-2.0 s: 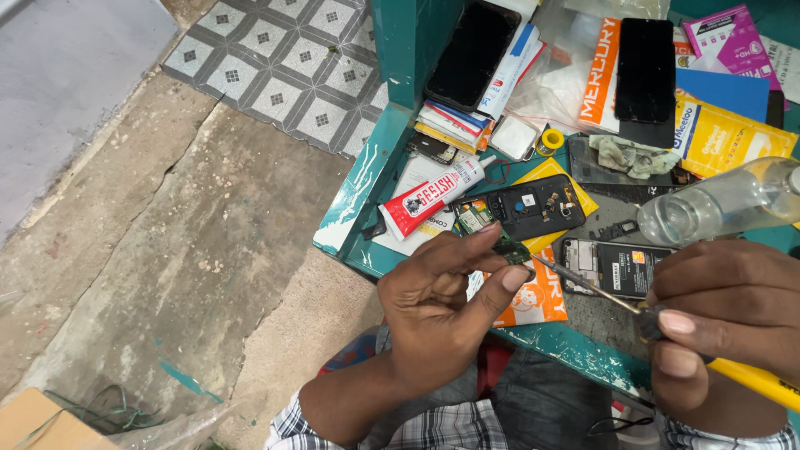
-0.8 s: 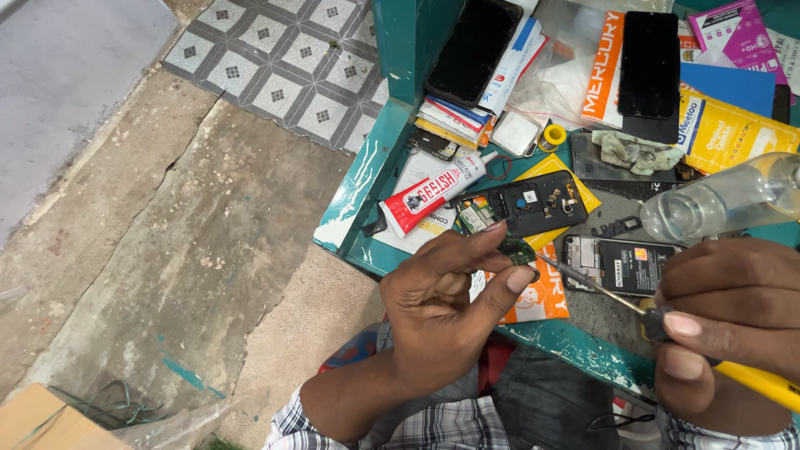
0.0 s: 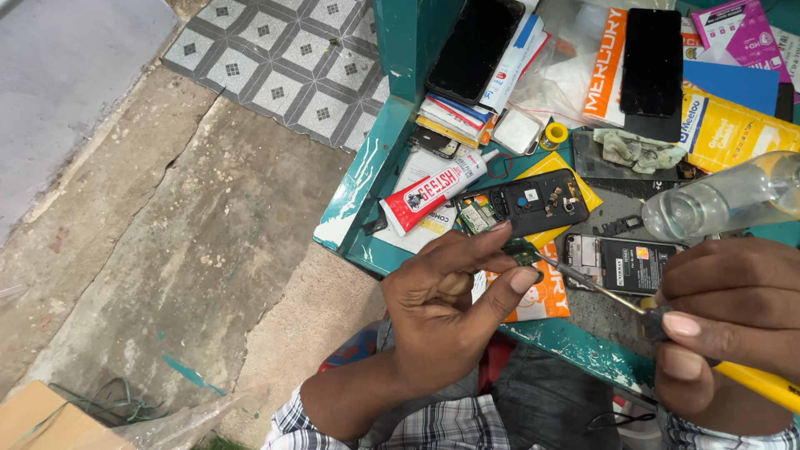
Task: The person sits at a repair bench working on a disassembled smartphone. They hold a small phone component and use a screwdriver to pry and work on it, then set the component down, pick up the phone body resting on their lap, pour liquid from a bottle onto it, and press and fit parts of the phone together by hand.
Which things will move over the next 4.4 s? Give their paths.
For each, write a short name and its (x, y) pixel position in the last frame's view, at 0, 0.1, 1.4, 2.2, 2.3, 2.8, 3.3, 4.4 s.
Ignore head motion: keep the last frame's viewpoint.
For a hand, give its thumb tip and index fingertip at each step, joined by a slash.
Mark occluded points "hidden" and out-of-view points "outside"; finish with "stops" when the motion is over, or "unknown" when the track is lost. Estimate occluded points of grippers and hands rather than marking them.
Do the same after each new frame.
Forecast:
right hand: (663, 340)/(675, 322) (666, 342)/(676, 323) (667, 342)/(680, 324) (668, 346)/(677, 327) (667, 346)/(675, 328) (672, 348)/(679, 332) (668, 347)/(679, 331) (645, 354)/(676, 347)

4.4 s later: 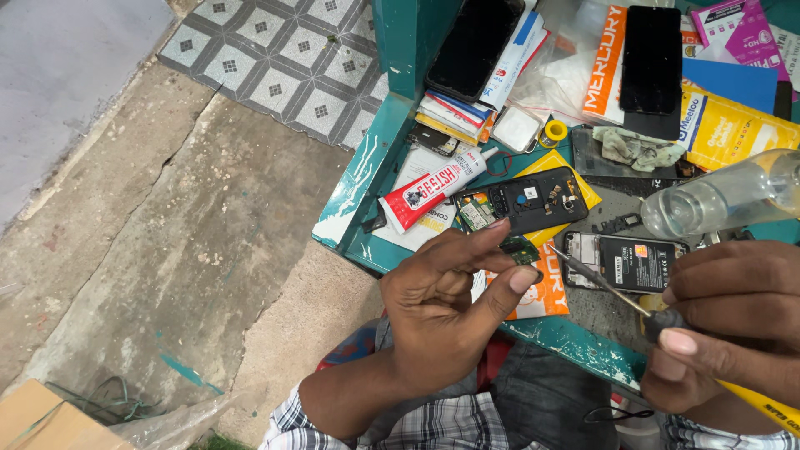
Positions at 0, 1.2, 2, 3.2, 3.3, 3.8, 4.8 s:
yellow-handled soldering iron: (665, 328) (651, 327) (648, 325) (652, 329) (652, 330) (652, 329) (689, 325)
right hand: (644, 351)/(675, 344) (633, 354)/(654, 347) (632, 362)/(648, 337) (647, 351)/(665, 342) (648, 351)/(664, 343) (647, 356)/(663, 343) (660, 354)/(682, 330)

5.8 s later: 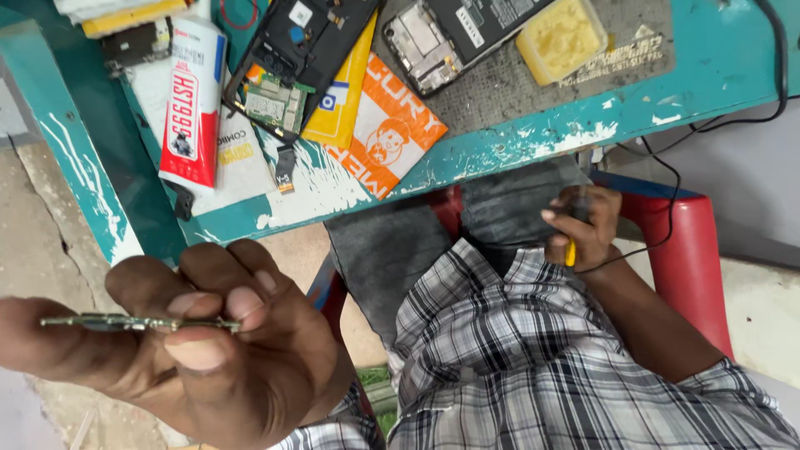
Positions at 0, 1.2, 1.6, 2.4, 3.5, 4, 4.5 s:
small green circuit board: (140, 324) (466, 106) (454, 103) stops
yellow-handled soldering iron: (576, 219) (769, 80) (740, 109) (765, 9) hidden hidden hidden
left hand: (215, 331)/(37, 322) (450, 125)/(462, 92) (632, 431)/(660, 347) (584, 340)/(589, 319) (451, 229)/(445, 227) (450, 230)/(446, 227) (449, 231)/(441, 231)
right hand: (544, 225)/(536, 205) (784, 95)/(771, 70) (746, 15)/(703, 20) outside/(754, 10) unknown

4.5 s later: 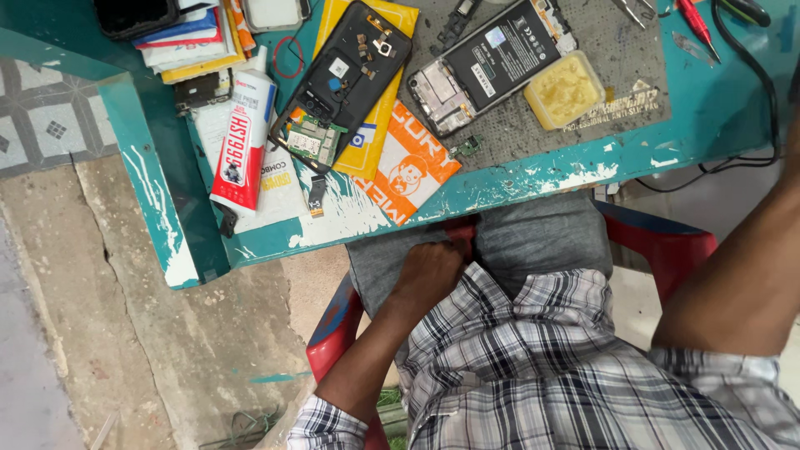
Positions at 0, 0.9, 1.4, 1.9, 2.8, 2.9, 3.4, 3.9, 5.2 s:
small green circuit board: (465, 148) (465, 148) (464, 141) (560, 83) (600, 57) (602, 57) (579, 62) (550, 60) (553, 57)
opened phone body with battery: (490, 65) (490, 65) (490, 65) (506, 51) (495, 57) (496, 62) (462, 143) (466, 145) (476, 191)
left hand: (461, 260)/(454, 260) (464, 257)/(461, 250) (494, 319)/(491, 295) (484, 112)/(458, 47) (471, 127)/(429, 65) (476, 132)/(431, 73) (446, 207)/(399, 150) (454, 203)/(430, 131) (473, 166)/(461, 123)
right hand: (762, 63)/outside (514, 143)/(523, 128) (483, 146)/(477, 126) (578, 83)/(581, 68) (599, 78)/(628, 47) (602, 79)/(630, 50) (587, 83)/(606, 63) (552, 89)/(556, 67) (501, 181)/(500, 89)

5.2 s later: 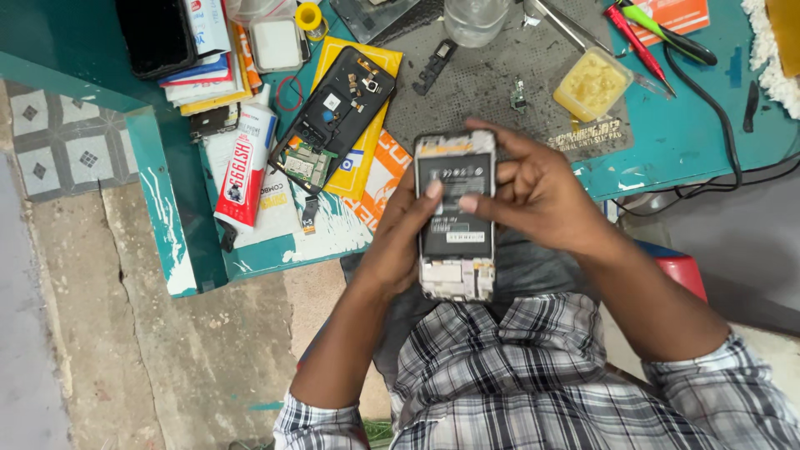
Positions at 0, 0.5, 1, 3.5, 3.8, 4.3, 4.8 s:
opened phone body with battery: (456, 215) (424, 228) (444, 235) (436, 244) (436, 243) (441, 233) (453, 243)
green and black brush: (662, 34) (662, 34) (662, 34) hidden outside (608, 157) (529, 182)
left hand: (443, 188)/(437, 152) (394, 184)/(414, 177) (427, 192)/(442, 186) (430, 200)/(437, 189) (430, 202)/(438, 194) (439, 197)/(447, 191) (464, 221)/(467, 204)
right hand: (471, 203)/(470, 122) (695, 20)/outside (665, 24)/outside (614, 1)/outside outside (589, 145)/(591, 137) (501, 197)/(524, 186)

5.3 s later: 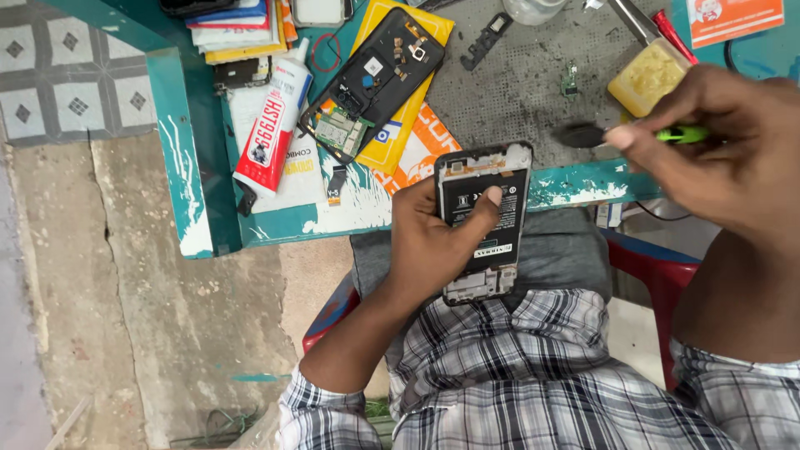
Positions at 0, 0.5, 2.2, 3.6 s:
opened phone body with battery: (482, 224) (486, 228) (490, 240) (496, 238)
green and black brush: (662, 135) (639, 158) (677, 20) hidden
dark liquid bottle: hidden hidden outside (592, 74)
left hand: (496, 195)/(498, 182) (503, 191)/(506, 182) (509, 203)/(513, 195) (522, 203)/(523, 197)
right hand: (607, 142)/(635, 142) (580, 162)/(612, 157) (673, 53)/(689, 23) (561, 128)/(532, 127)

